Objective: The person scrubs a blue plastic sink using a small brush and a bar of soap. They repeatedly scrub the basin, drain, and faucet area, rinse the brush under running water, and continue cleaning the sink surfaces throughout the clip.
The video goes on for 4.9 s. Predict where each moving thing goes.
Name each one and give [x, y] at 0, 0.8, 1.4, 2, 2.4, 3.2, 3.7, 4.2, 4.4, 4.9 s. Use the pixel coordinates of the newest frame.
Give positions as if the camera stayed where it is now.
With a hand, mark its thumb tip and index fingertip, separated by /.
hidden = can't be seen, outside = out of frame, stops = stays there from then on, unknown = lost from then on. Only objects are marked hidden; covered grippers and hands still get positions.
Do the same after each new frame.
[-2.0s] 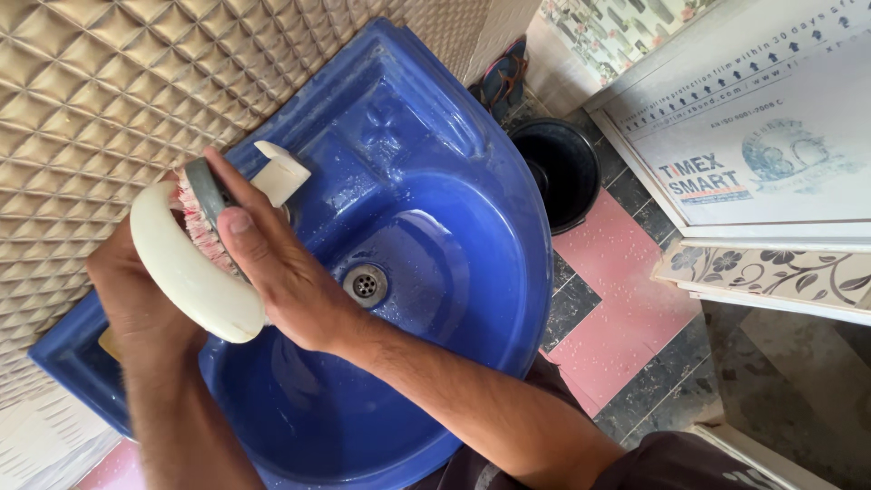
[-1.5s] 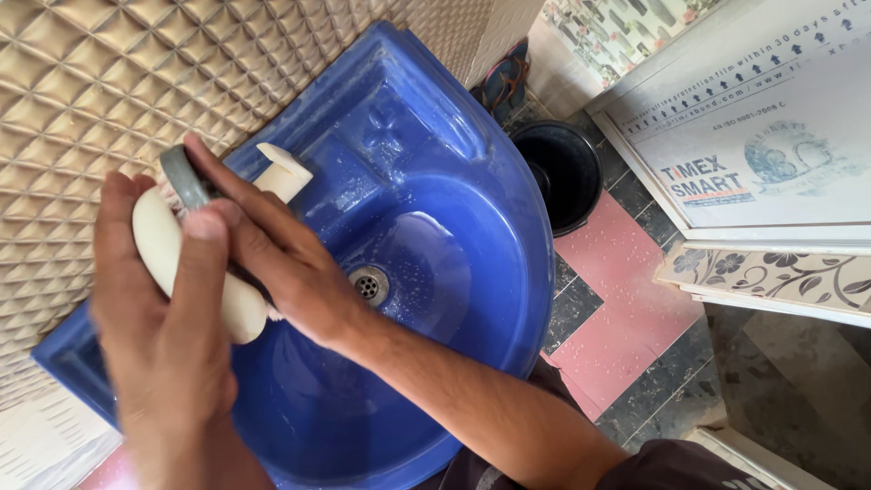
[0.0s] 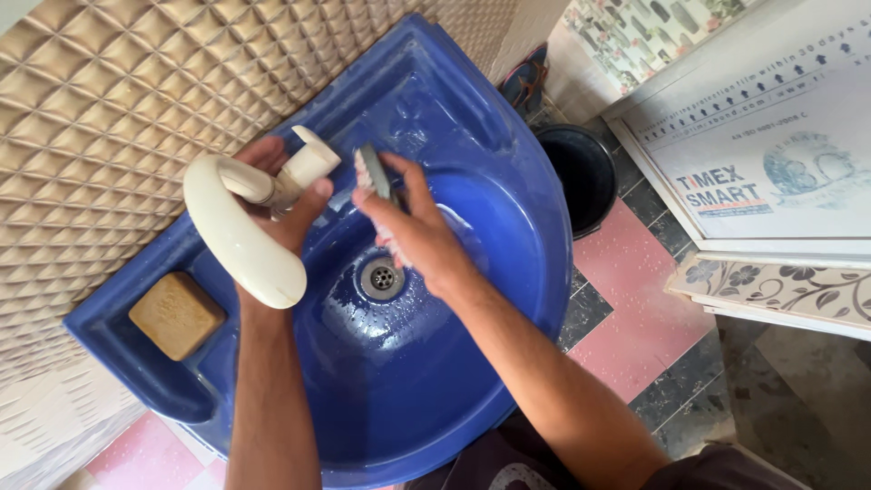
grey oval scrub brush with red and white bristles: [377, 193] [331, 140] [331, 135] [321, 186] [321, 192] [321, 199] [318, 191] [324, 201] [318, 203] [336, 163]
left hand: [327, 188]/[268, 146] [328, 167]/[301, 144] [329, 171]/[303, 145] [315, 202]/[303, 145] [302, 206]/[299, 144] [299, 210]/[301, 144] [289, 211]/[299, 140] [293, 207]/[296, 143] [297, 200]/[295, 142] [314, 204]/[300, 140]
right hand: [361, 196]/[376, 157] [312, 117]/[310, 90] [313, 141]/[314, 92] [315, 239]/[291, 166] [310, 244]/[289, 169] [307, 244]/[291, 170] [309, 242]/[292, 166] [307, 250]/[291, 173] [303, 256]/[285, 173] [316, 170]/[338, 107]

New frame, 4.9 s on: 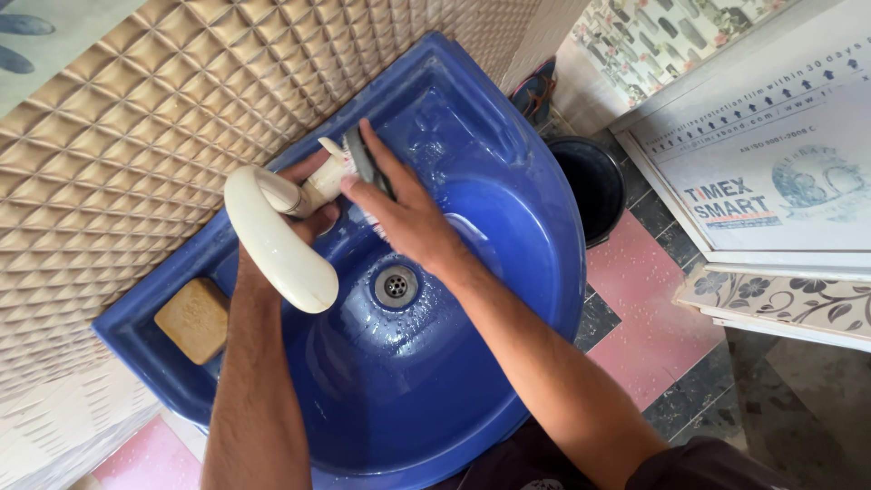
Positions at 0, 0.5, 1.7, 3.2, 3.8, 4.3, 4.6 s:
grey oval scrub brush with red and white bristles: [365, 174] [351, 174] [382, 178] [355, 207] [358, 186] [343, 175] [343, 157]
left hand: [340, 213]/[330, 153] [342, 192]/[328, 151] [338, 186]/[323, 150] [337, 213]/[326, 156] [317, 195]/[297, 164] [196, 233]/[230, 184] [283, 208]/[265, 168]
right hand: [347, 181]/[367, 121] [336, 190]/[348, 129] [356, 149]/[353, 131] [344, 251]/[337, 179] [348, 226]/[360, 138] [322, 193]/[336, 130] [336, 177]/[316, 125]

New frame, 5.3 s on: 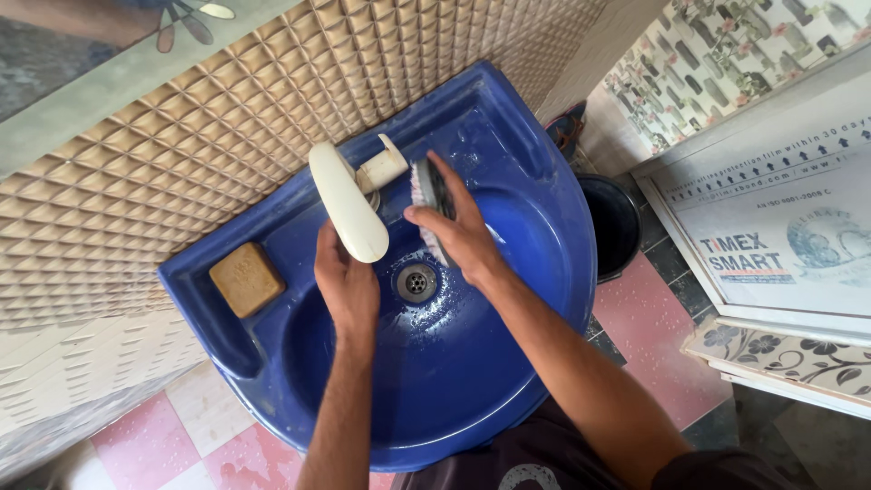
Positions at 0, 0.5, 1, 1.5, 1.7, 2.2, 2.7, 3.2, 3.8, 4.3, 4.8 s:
grey oval scrub brush with red and white bristles: [431, 204] [391, 182] [445, 218] [458, 288] [449, 313] [441, 311] [446, 300] [449, 293] [468, 334] [398, 367] [415, 399]
left hand: [362, 232]/[354, 207] [364, 233]/[321, 171] [383, 260]/[388, 237] [458, 376]/[421, 332] [462, 377]/[417, 329] [479, 371]/[430, 338] [493, 361]/[447, 332] [494, 361]/[446, 325] [481, 372]/[476, 360] [378, 384]/[378, 373] [379, 415]/[382, 391]
right hand: [409, 214]/[431, 153] [398, 190]/[383, 125] [449, 220]/[431, 172] [459, 319]/[453, 274] [461, 342]/[436, 303] [464, 335]/[428, 308] [471, 318]/[435, 302] [477, 316]/[438, 296] [496, 352]/[450, 331] [420, 389]/[381, 366] [424, 420]/[396, 390]

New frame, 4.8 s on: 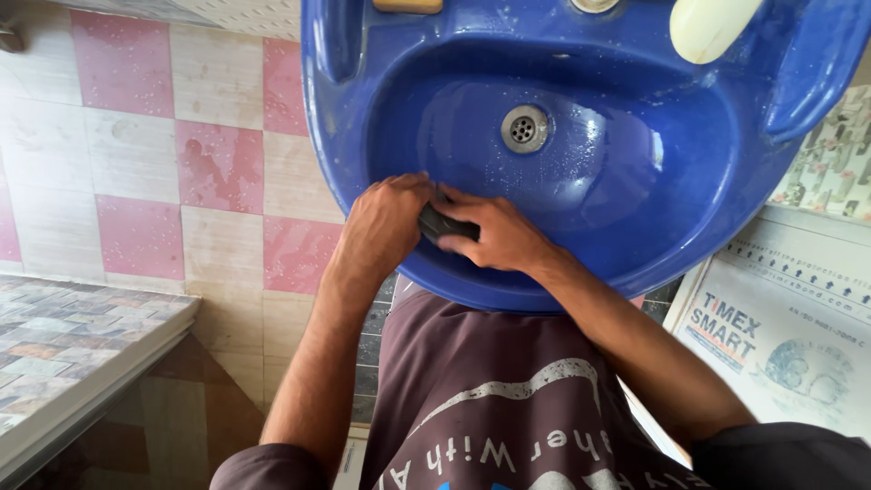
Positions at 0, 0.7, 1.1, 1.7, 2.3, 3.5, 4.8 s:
grey oval scrub brush with red and white bristles: [446, 222] outside [411, 48] [333, 164] [300, 102] [294, 96] [401, 197]
left hand: [411, 209]/[429, 189] [381, 137]/[370, 97] [372, 152]/[313, 98] [313, 164]/[302, 140] [301, 76]/[277, 40] [298, 57]/[262, 33] [348, 157]/[299, 99]
right hand: [442, 246]/[433, 201] [435, 32]/outside [407, 106]/[399, 21] [333, 206]/[322, 132] [379, 175]/[362, 151] [398, 157]/[390, 136] [385, 213]/[400, 157]

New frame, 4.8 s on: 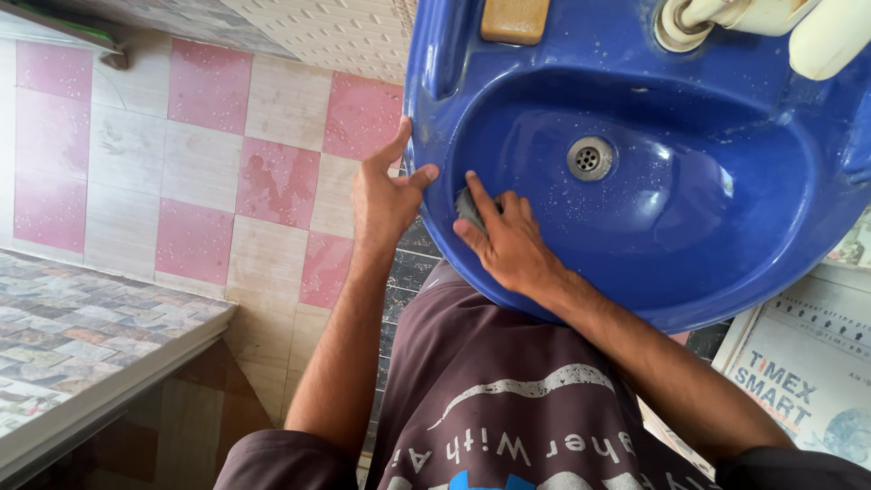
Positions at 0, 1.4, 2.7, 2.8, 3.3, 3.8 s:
grey oval scrub brush with red and white bristles: [474, 212] [436, 244] [461, 283] [453, 270] [426, 231] [425, 235]
left hand: [436, 170]/[403, 116] [411, 209]/[403, 208] [445, 242]/[431, 238] [439, 238]/[427, 234] [413, 188]/[398, 187] [409, 195]/[395, 194]
right hand: [460, 224]/[475, 178] [509, 226]/[503, 199] [522, 242]/[514, 221] [516, 248]/[509, 224] [513, 250]/[506, 232] [510, 253]/[505, 235]

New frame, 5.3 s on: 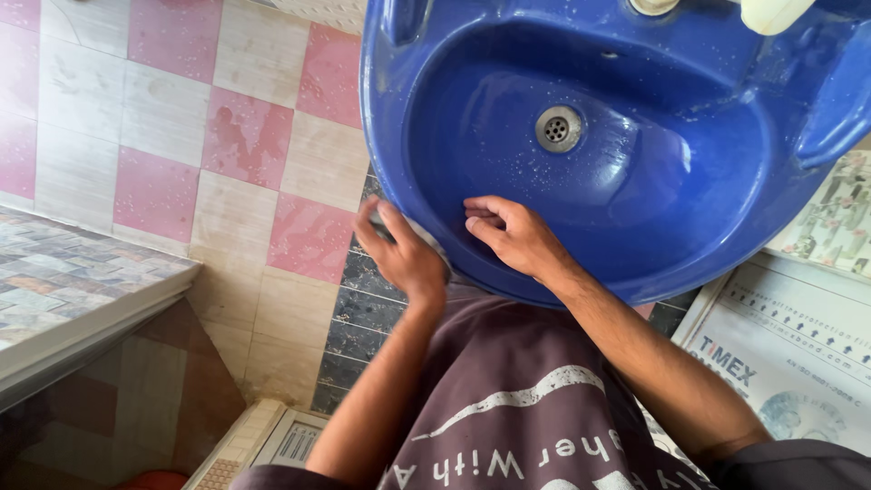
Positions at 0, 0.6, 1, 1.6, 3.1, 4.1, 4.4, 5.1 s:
grey oval scrub brush with red and white bristles: [415, 241] [410, 227] [390, 207] [469, 272] [541, 295] [529, 289] [532, 285] [545, 285]
left hand: [387, 209]/[379, 201] [386, 189]/[384, 191] [352, 159]/[351, 167] [424, 238]/[435, 260] [519, 304]/[508, 270] [497, 277]/[492, 259] [495, 269]/[489, 251] [511, 268]/[502, 253]
right hand: [471, 223]/[468, 204] [476, 221]/[475, 201] [474, 218]/[472, 201] [514, 281]/[522, 242] [543, 310]/[576, 280] [575, 307]/[584, 290] [575, 301]/[583, 285] [587, 299]/[593, 283]

